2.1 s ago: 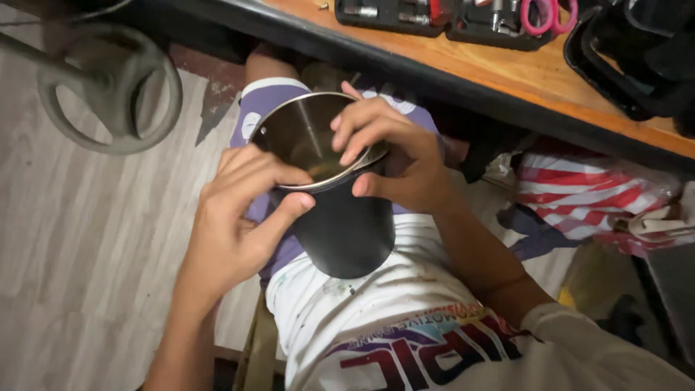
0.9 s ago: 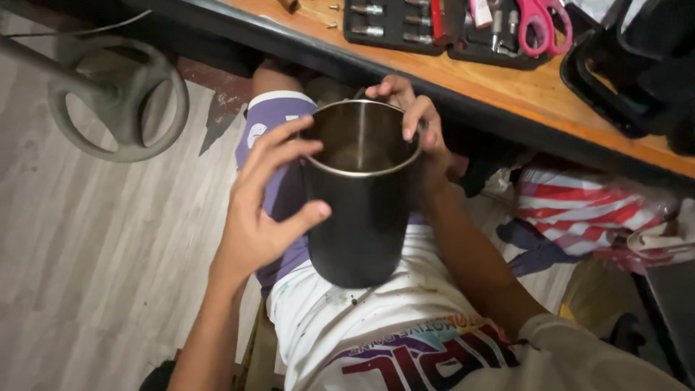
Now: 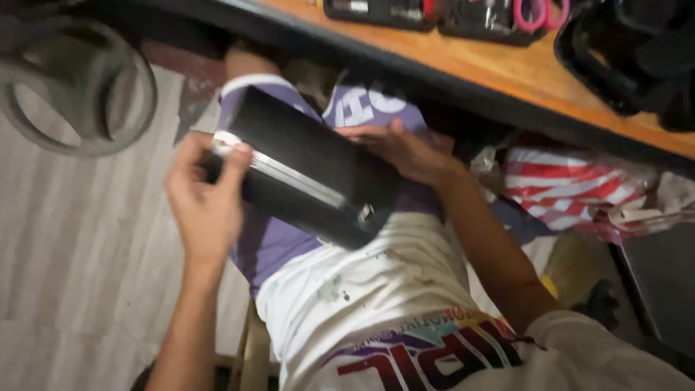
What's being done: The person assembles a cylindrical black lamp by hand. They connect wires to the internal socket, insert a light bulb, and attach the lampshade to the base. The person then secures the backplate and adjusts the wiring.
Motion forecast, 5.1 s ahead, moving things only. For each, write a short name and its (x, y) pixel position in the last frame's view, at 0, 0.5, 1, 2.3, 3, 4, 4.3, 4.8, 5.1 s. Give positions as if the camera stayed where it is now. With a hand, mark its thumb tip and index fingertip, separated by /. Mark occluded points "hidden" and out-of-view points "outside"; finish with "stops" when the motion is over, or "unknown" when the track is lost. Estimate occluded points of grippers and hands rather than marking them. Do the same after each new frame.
black cylindrical body with steel lining: (309, 168) (306, 171) (297, 173) (348, 189) (349, 176) (355, 164) (360, 165) (354, 162) (354, 164)
pair of white wires: hidden hidden (377, 194) (422, 88) (292, 82) (311, 64) (298, 62) (307, 68) (308, 65)
left hand: (244, 145)/(234, 154) (234, 174)/(235, 184) (198, 144)/(212, 143) (338, 110)/(333, 125) (327, 106)/(337, 113) (327, 100)/(339, 112) stops
right hand: (395, 120)/(337, 134) (382, 188)/(381, 114) (396, 206)/(394, 181) (409, 143)/(410, 117) (390, 115)/(377, 103) (358, 114)/(361, 105) (340, 117)/(334, 108) (332, 182)/(334, 172) (332, 179)/(337, 169)

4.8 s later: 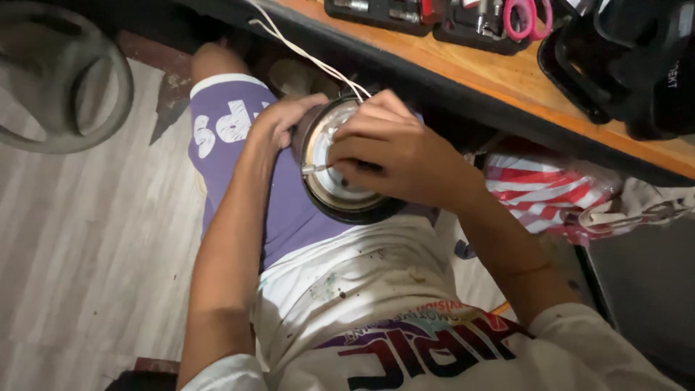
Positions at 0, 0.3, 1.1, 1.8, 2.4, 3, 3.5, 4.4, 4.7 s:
black cylindrical body with steel lining: (347, 159) (347, 160) (355, 157) (347, 137) (355, 147) (366, 164) (362, 170) stops
pair of white wires: (313, 59) (313, 56) (307, 70) (345, 55) (343, 66) (311, 120) (289, 119) (444, 147) (402, 155)
left hand: (327, 99)/(333, 110) (324, 96)/(330, 108) (324, 101)/(328, 107) (281, 75)/(305, 101) (290, 92)/(303, 100) (327, 208)/(305, 138) (336, 205)/(301, 131) (306, 172)/(311, 119) (306, 175)/(309, 123)
right hand: (337, 175)/(339, 165) (336, 172)/(341, 163) (327, 177)/(325, 174) (342, 153)/(349, 148) (410, 99)/(425, 45) (331, 126)/(317, 107) (320, 122)/(315, 116) (470, 154)/(465, 185) (415, 176)/(412, 172)

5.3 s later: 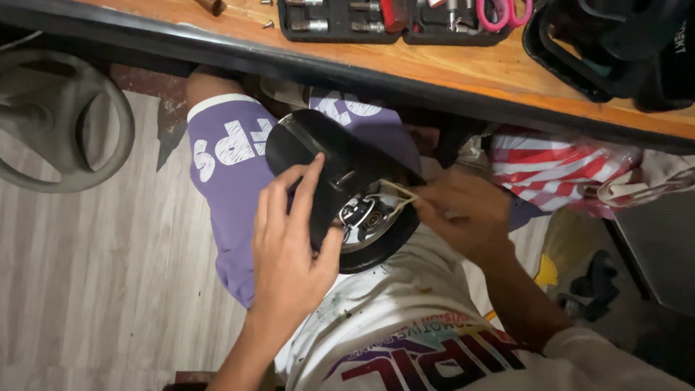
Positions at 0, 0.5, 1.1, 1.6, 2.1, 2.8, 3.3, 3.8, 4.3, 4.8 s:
black cylindrical body with steel lining: (339, 187) (342, 184) (342, 181) (345, 176) (347, 181) (349, 169) (352, 173) (351, 172) (348, 173) (344, 170)
pair of white wires: (400, 193) (395, 206) (393, 197) (382, 188) (383, 195) (382, 204) (380, 208) (379, 207) stops
left hand: (334, 227)/(316, 158) (353, 240)/(339, 173) (344, 211)/(335, 185) (348, 201)/(336, 167) (340, 199)/(344, 184) (362, 211)/(378, 201) (367, 208)/(368, 202) (370, 217)/(374, 206) (367, 218)/(380, 202) (365, 220)/(380, 201)
right hand: (416, 199)/(419, 188) (397, 206)/(403, 201) (394, 204)/(405, 216) (388, 193)/(395, 193) (392, 203)/(398, 198) (405, 221)/(408, 217) (399, 235)/(405, 233) (398, 230)/(406, 233) (397, 228)/(406, 224) (393, 226)/(397, 226)

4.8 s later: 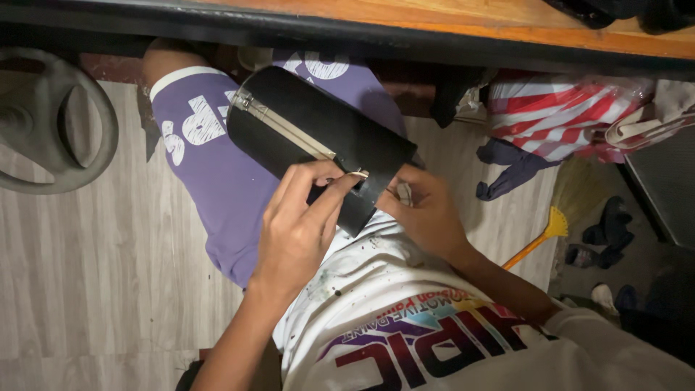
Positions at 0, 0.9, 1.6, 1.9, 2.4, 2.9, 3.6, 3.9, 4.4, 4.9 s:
black cylindrical body with steel lining: (319, 143) (316, 147) (325, 148) (327, 145) (338, 163) stops
pair of white wires: (358, 175) (348, 183) (291, 157) (263, 147) (301, 169) (309, 151) (293, 132) (297, 140) (294, 147) (298, 151)
left hand: (340, 197)/(353, 175) (340, 193)/(335, 179) (215, 148)/(193, 145) (162, 112)/(146, 117) (255, 93)/(233, 76) (281, 105)/(249, 62) (252, 114)/(255, 103) (234, 107)/(240, 99) (231, 97)/(274, 82) (261, 113)/(279, 99)
right hand: (380, 199)/(384, 199) (382, 208)/(382, 201) (416, 157)/(393, 131) (408, 178)/(390, 144) (294, 123)/(282, 109) (292, 95)/(289, 82) (275, 59)/(275, 53) (291, 41)/(291, 36) (238, 85)/(241, 72) (337, 54)/(330, 24)

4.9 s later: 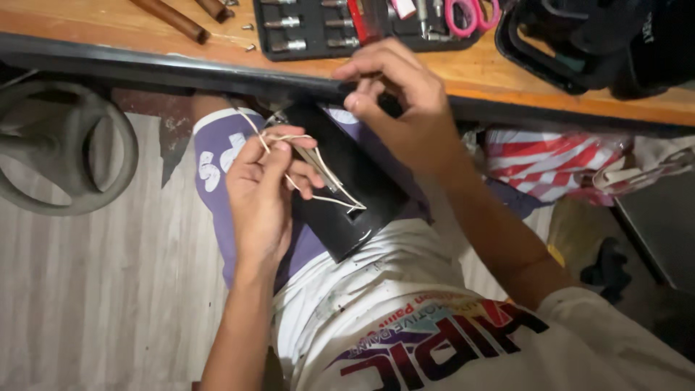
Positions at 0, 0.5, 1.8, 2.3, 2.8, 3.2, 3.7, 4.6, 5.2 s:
pair of white wires: (309, 174) (303, 171) (359, 193) (365, 200) (354, 182) (349, 189) (325, 194) stops
small black socket with brass terminals: hidden outside (378, 81) (384, 94) (389, 113) (388, 112) (380, 118) (370, 126) (358, 106)
left hand: (280, 141)/(295, 131) (277, 134)/(290, 134) (350, 157)/(366, 174) (351, 165)/(372, 186) (352, 159)/(375, 176) (341, 154)/(358, 153) (338, 153)/(340, 148) (325, 159)/(319, 157) (336, 158)/(327, 157)
right hand: (347, 96)/(343, 73) outside (405, 87)/(357, 53) (398, 106)/(363, 62) (382, 123)/(361, 109) (366, 134)/(360, 127) (361, 136)/(358, 129) (350, 133)/(348, 133) (381, 98)/(347, 75)

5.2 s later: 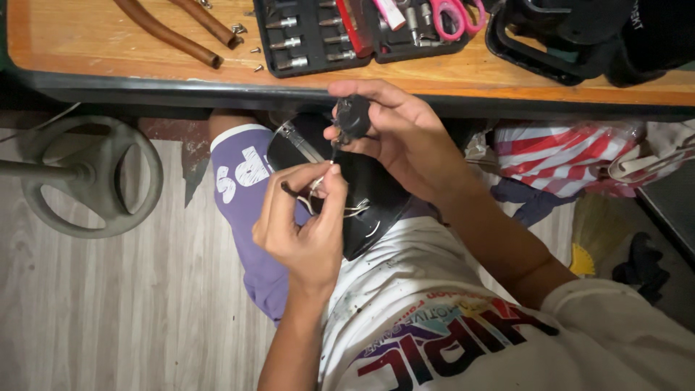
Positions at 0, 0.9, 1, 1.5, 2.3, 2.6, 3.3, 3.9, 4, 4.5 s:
pair of white wires: (320, 203) (324, 196) (324, 195) (320, 203) (314, 201) (312, 196) (335, 207) (334, 213) stops
small black socket with brass terminals: (351, 117) (355, 115) (354, 116) (354, 128) (344, 135) (352, 117) (350, 109) (343, 120) stops
left hand: (333, 166)/(324, 166) (335, 167)/(328, 155) (336, 164)/(328, 157) (326, 163)/(320, 160) (325, 163)/(320, 163) (313, 163)/(316, 144) (319, 158)/(313, 147) stops
right hand: (374, 108)/(342, 90) (385, 105)/(352, 89) (383, 106)/(353, 91) (380, 124)/(353, 101) (361, 138)/(340, 116) (366, 118)/(352, 89) (380, 113)/(352, 73) (369, 120)/(344, 81) (368, 119)/(342, 83) (366, 125)/(340, 88)

